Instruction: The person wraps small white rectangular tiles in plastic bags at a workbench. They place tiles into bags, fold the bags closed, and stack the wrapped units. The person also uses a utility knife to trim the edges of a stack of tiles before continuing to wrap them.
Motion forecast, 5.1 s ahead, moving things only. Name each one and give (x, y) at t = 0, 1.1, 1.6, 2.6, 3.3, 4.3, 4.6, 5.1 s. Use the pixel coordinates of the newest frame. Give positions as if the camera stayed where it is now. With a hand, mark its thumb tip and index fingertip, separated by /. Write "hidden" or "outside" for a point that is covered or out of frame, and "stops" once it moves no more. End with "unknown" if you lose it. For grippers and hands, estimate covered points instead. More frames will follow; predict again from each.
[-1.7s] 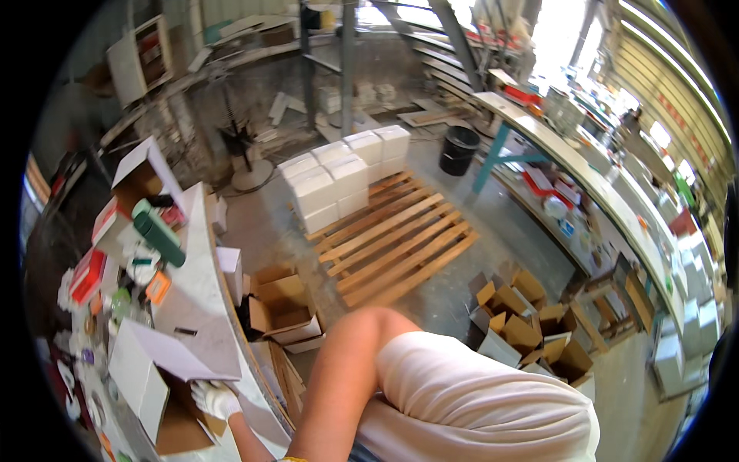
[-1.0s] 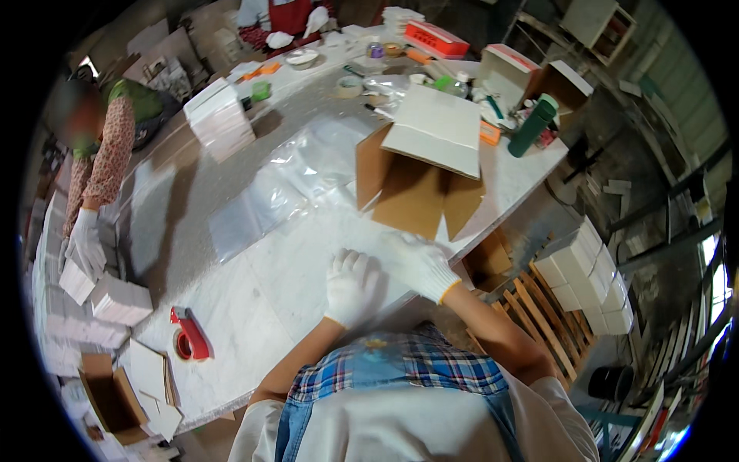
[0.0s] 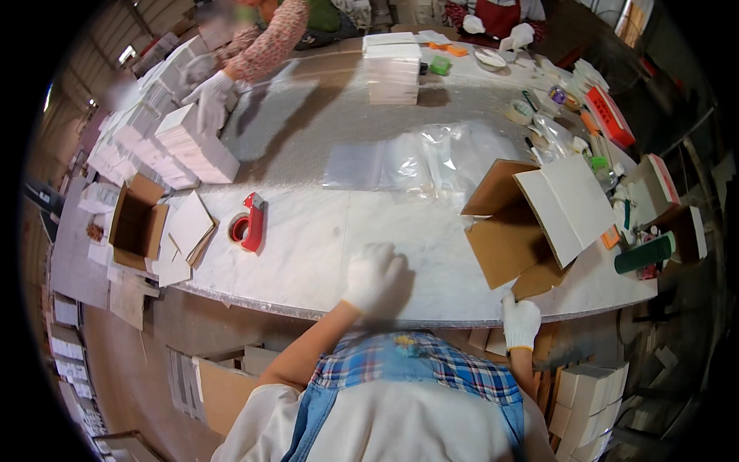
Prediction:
red tape dispenser: (247, 224) (239, 217) (230, 212) (358, 278) (509, 359) (583, 289) hidden hidden
left hand: (407, 270)/(400, 263) (260, 233)/(250, 224) (243, 230)/(232, 216) (343, 308)/(341, 302) (378, 274)/(379, 256) (395, 213)/(389, 201) (398, 204)/(392, 193) (318, 236)/(311, 224)
right hand: (506, 292)/(510, 313) (300, 291)/(317, 285) (283, 275)/(297, 270) (378, 282)/(372, 282) (506, 364)/(521, 350) (572, 325)/(580, 324) (431, 274)/(449, 252) (413, 183)/(443, 155)

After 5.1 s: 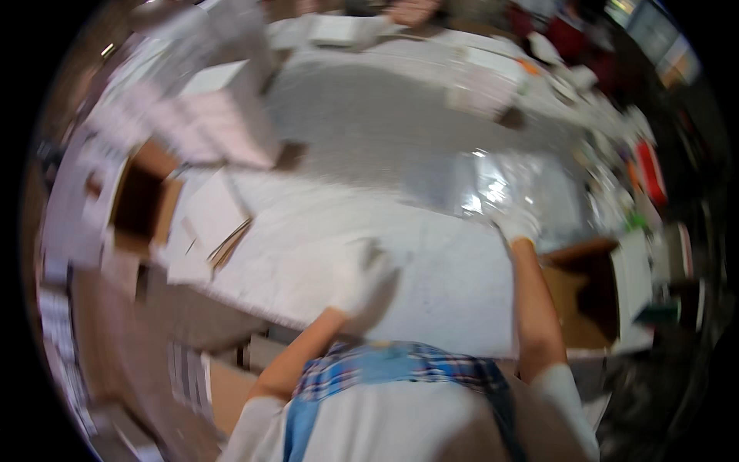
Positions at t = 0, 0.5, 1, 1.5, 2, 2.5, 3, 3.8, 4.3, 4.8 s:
bunch of loose clear plastic sheets: (491, 185) (496, 181) (498, 179) (503, 180) (456, 187) (441, 193) (462, 193) (448, 209) (456, 203) (417, 214)
left hand: (389, 260)/(379, 242) (354, 256)/(347, 245) (445, 224)/(437, 211) (486, 182)/(474, 176) (426, 183)/(431, 179) (428, 188)/(430, 183) (437, 198)/(438, 201) (427, 206)/(428, 202) (432, 201)/(432, 201) (411, 196)/(420, 197)
right hand: (487, 211)/(519, 187) (521, 200)/(533, 190) (524, 201)/(530, 199) (545, 172)/(544, 173) (450, 203)/(448, 191) (491, 186)/(494, 187) (433, 222)/(436, 219) (456, 207)/(468, 199) (469, 202)/(469, 191) (427, 209)/(426, 188)

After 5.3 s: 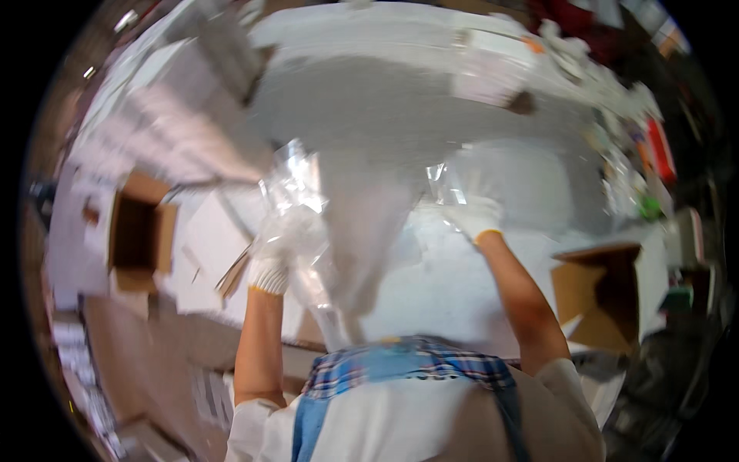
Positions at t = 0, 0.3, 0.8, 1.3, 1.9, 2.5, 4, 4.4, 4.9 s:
bunch of loose clear plastic sheets: (298, 219) (200, 254) (155, 210) (175, 236) (168, 232) (163, 231) (168, 244) (166, 247) (173, 240)
flat pile of clear plastic bags: (502, 185) (503, 189) (573, 199) (590, 172) (583, 207) stops
single clear plastic sheet: hidden hidden hidden hidden hidden hidden (261, 210) (281, 205) (330, 226)
left hand: (298, 220)/(305, 210) (192, 243)/(197, 228) (159, 212)/(156, 205) (177, 232)/(163, 227) (183, 236)/(174, 239) (135, 177)/(143, 188) (125, 229)/(131, 230) (202, 225)/(192, 206) (228, 218)/(220, 203)
right hand: (449, 202)/(479, 176) (466, 176)/(497, 158) (570, 176)/(571, 169) (593, 161)/(596, 155) (539, 176)/(542, 143) (410, 271)/(410, 243) (292, 213)/(294, 205) (327, 201)/(328, 195) (411, 237)/(413, 233)

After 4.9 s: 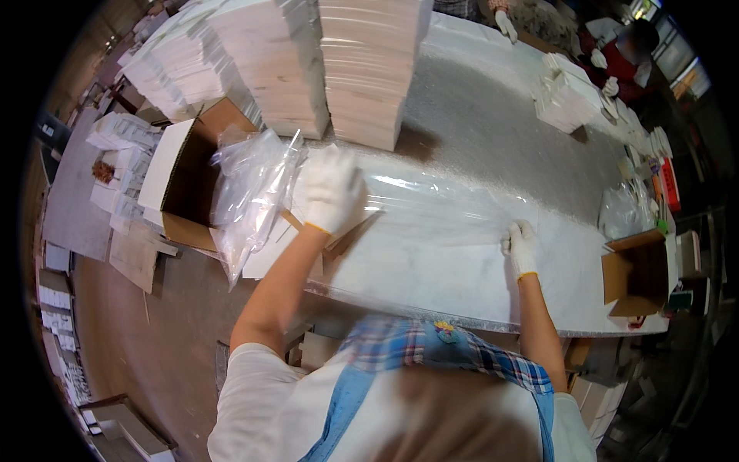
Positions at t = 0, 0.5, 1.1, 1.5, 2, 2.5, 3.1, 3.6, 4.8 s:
single clear plastic sheet: (433, 206) (462, 249) (488, 245) (487, 254) (504, 254) (505, 250) (534, 250) (524, 238) (531, 246)
left hand: (353, 173)/(348, 155) (460, 218)/(448, 200) (538, 294)/(540, 270) (531, 299)/(532, 271) (530, 301)/(529, 269) (525, 308)/(527, 275) (532, 287)/(536, 262) (539, 287)/(546, 266) (549, 246)/(552, 218)
right hand: (512, 222)/(509, 220) (555, 270)/(551, 267) (506, 380)/(503, 381) (485, 368)/(485, 372) (523, 240)/(532, 219) (518, 217)/(517, 215) (558, 199)/(562, 193) (542, 214)/(541, 204) (580, 113)/(589, 92)

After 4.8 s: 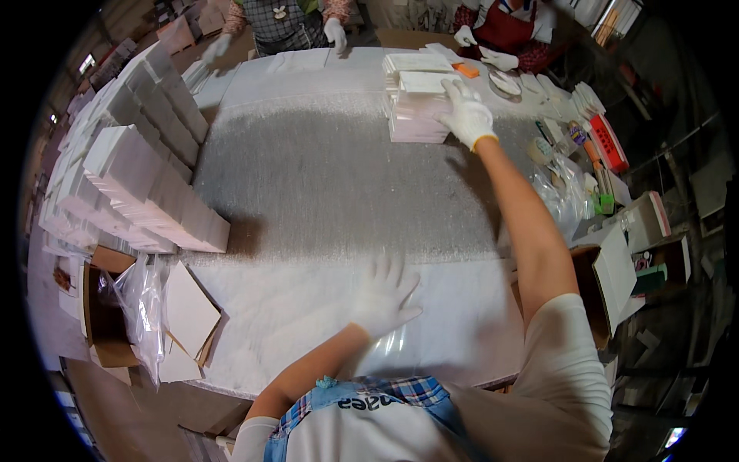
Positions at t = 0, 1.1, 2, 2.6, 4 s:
single clear plastic sheet: (390, 318) (390, 318) (390, 318) (390, 318) (383, 290)
small white marble tile: (427, 82) (421, 80) (382, 345) (377, 315) (386, 312)
left hand: (418, 307)/(415, 273) (418, 309)/(414, 276) (405, 296)/(418, 272) (396, 272)/(403, 245) (369, 252)/(366, 243)
right hand: (439, 116)/(445, 83) (434, 105)/(442, 71) (396, 360)/(394, 322) (389, 337)/(391, 295) (403, 254)/(407, 248)

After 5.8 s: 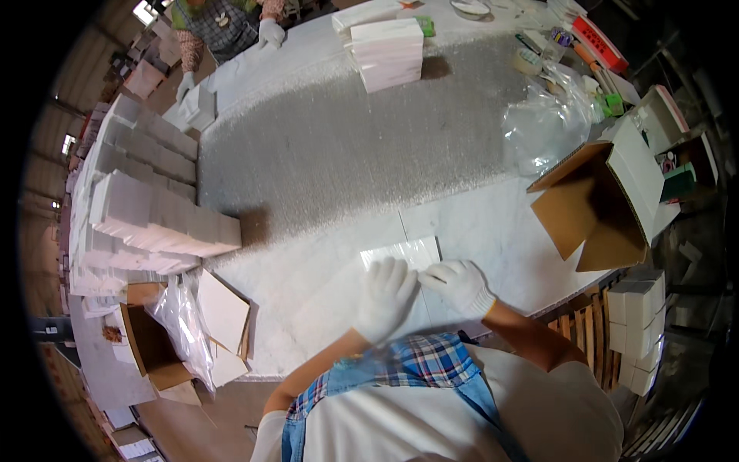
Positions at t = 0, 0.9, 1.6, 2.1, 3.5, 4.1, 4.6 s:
single clear plastic sheet: (402, 263) (402, 267) (401, 273) (400, 277) (409, 307) (402, 279) (377, 201)
small white marble tile: (401, 256) (404, 265) (401, 264) (398, 273) (405, 282) stops
small white marble tile: (387, 31) (370, 32) (363, 56) (378, 249) (403, 267) stops
left hand: (412, 287)/(413, 274) (425, 290)/(429, 272) (423, 289)/(427, 273) (424, 304)/(422, 283) (360, 313)/(357, 296) (385, 266)/(380, 244) (381, 214)/(387, 213)
right hand: (437, 289)/(424, 279) (397, 48)/(387, 17) (386, 80)/(383, 38) (403, 259)/(392, 211) (427, 361)/(422, 358) (426, 283)/(409, 275) (415, 214)/(430, 192)

